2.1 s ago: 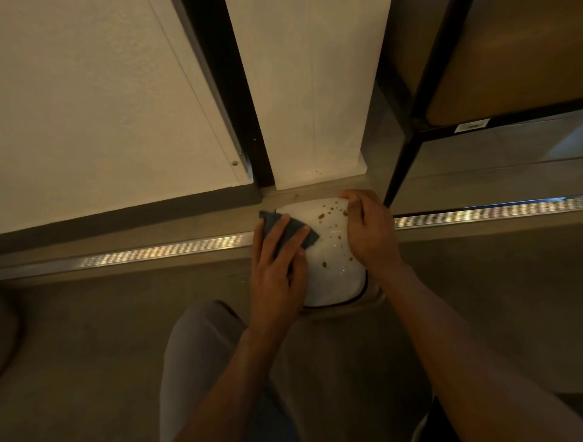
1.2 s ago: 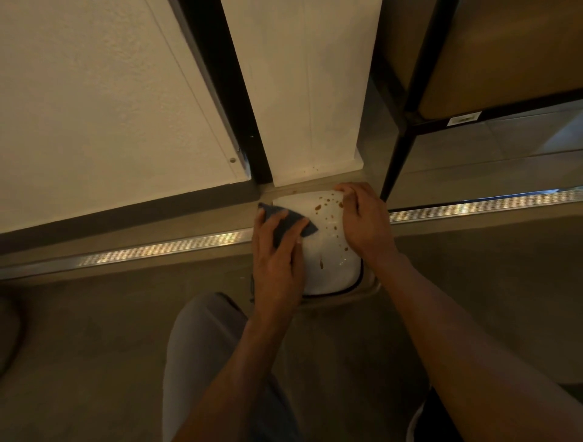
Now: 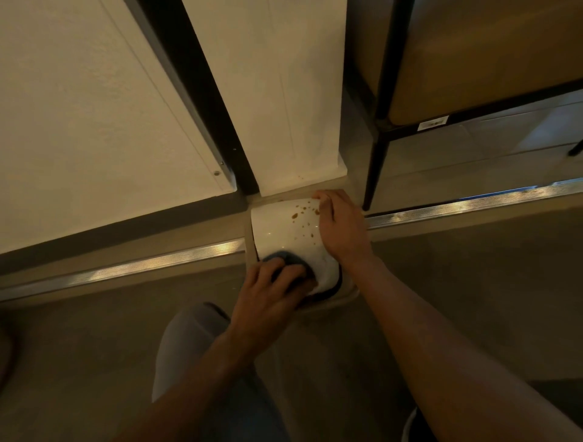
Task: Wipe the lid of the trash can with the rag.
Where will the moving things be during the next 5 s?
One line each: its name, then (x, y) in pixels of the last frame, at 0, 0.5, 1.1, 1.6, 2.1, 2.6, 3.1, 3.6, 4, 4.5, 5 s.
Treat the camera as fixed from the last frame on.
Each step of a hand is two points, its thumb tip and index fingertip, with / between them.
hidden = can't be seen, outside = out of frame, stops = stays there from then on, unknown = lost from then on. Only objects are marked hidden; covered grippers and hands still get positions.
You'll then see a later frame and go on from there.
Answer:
blue rag: (289, 268) (283, 258) (276, 270) (275, 273) (268, 255) (269, 260) (261, 249) (274, 262) (270, 270) (282, 279) (276, 294)
left hand: (300, 299)/(311, 273) (298, 278)/(304, 255) (282, 257)/(288, 238) (274, 252)/(275, 231) (263, 193)/(272, 194) (263, 204)/(271, 198) (261, 191)/(278, 196) (271, 202)/(276, 196) (262, 216)/(261, 199) (291, 274)/(296, 252) (286, 278)/(292, 249)

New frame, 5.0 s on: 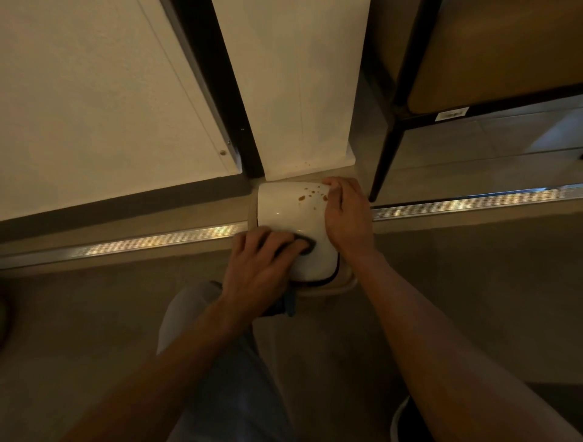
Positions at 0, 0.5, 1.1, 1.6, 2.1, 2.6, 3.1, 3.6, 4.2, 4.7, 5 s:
blue rag: (281, 278) (287, 287) (296, 281) (305, 280) (269, 228) (270, 241) (274, 248) (278, 233) (285, 235) (280, 240) (285, 222)
left hand: (291, 264)/(300, 235) (298, 255)/(303, 231) (287, 230)/(289, 207) (295, 241)/(299, 219) (247, 165)/(247, 148) (263, 189)/(266, 183) (273, 238)/(257, 210) (282, 168)/(285, 185) (289, 182)/(289, 185) (288, 180)/(291, 177) (294, 219)/(300, 198)

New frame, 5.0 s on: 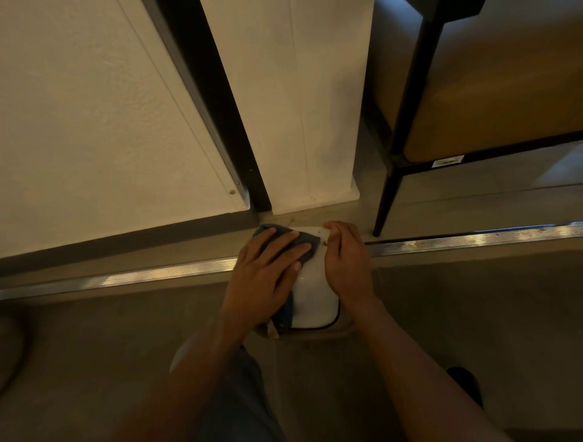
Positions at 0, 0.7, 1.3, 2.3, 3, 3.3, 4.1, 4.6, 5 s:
blue rag: (286, 266) (285, 280) (290, 284) (289, 271) (311, 267) (317, 270) (319, 266) (325, 273) (311, 264)
left hand: (294, 264)/(300, 242) (296, 228)/(299, 222) (297, 228)/(297, 224) (268, 232)/(269, 217) (262, 237)/(274, 227) (270, 238)/(274, 227) stops
right hand: (336, 233)/(327, 227) (336, 231)/(326, 227) (337, 230)/(327, 226) (306, 239)/(305, 228) (316, 231)/(310, 217) (312, 229)/(306, 220) (312, 216)/(319, 239) (322, 235)/(315, 220) (306, 214)/(315, 234)

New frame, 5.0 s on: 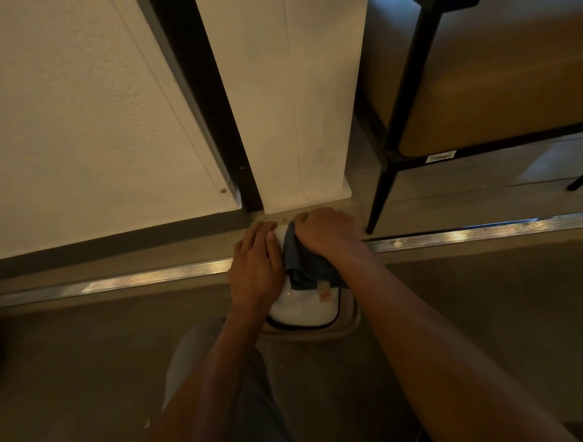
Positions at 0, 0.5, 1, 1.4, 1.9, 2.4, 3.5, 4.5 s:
blue rag: (310, 262) (311, 263) (319, 268) (308, 269) (316, 265) (307, 262) (338, 293) (335, 265)
left hand: (269, 235)/(273, 226) (270, 235)/(272, 226) (270, 235)/(271, 225) (270, 235)/(270, 227) (270, 236)/(271, 225) (270, 236)/(271, 227) (289, 238)/(281, 225) (284, 230)/(288, 217)
right hand: (303, 211)/(312, 232) (309, 214)/(315, 235) (309, 216)/(314, 233) (296, 223)/(301, 224) (305, 219)/(302, 224) (312, 214)/(318, 225) (360, 270)/(355, 256) (349, 224)/(332, 231)

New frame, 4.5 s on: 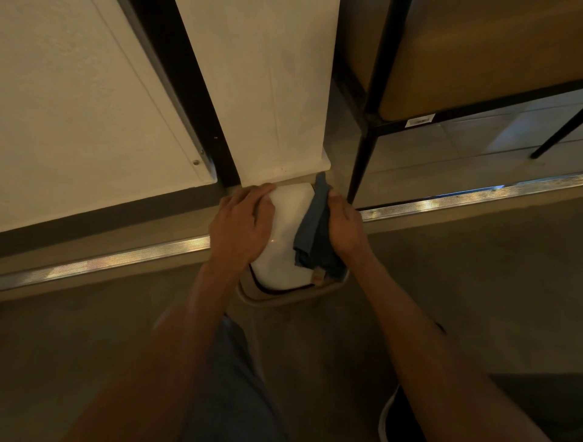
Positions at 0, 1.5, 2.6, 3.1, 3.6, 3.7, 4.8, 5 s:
blue rag: (317, 233) (312, 244) (309, 228) (315, 238) (322, 235) (318, 234) (312, 232) (314, 235)
right hand: (331, 191)/(313, 199) (327, 196)/(328, 186) (299, 174)/(305, 191) (323, 194)/(325, 184) (308, 191)/(303, 183) (314, 188)/(309, 183) (293, 184)/(292, 187) (304, 190)/(305, 188)

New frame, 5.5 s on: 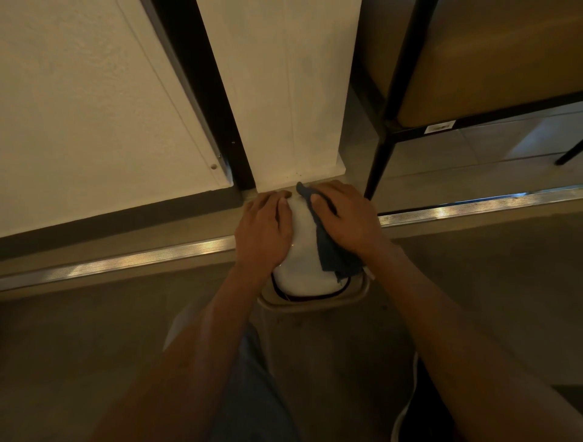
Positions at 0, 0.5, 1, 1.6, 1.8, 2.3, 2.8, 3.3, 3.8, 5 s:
blue rag: (332, 241) (335, 235) (334, 244) (329, 242) (332, 246) (331, 240) (335, 241) (357, 223) (346, 231) (236, 180)
left hand: (282, 202)/(285, 198) (283, 203)/(287, 198) (282, 203)/(287, 199) (284, 202)/(287, 198) (283, 203)/(288, 196) (285, 202)/(288, 198) (286, 203)/(287, 194) (289, 204)/(286, 194) (332, 214)/(320, 188) (239, 155)/(232, 154)
right hand: (316, 195)/(312, 189) (334, 182)/(330, 202) (336, 212)/(344, 191) (317, 201)/(319, 191) (333, 212)/(342, 192) (312, 188)/(317, 206) (340, 190)/(336, 195) (377, 184)/(367, 183) (377, 195)/(346, 189) (325, 201)/(314, 194)

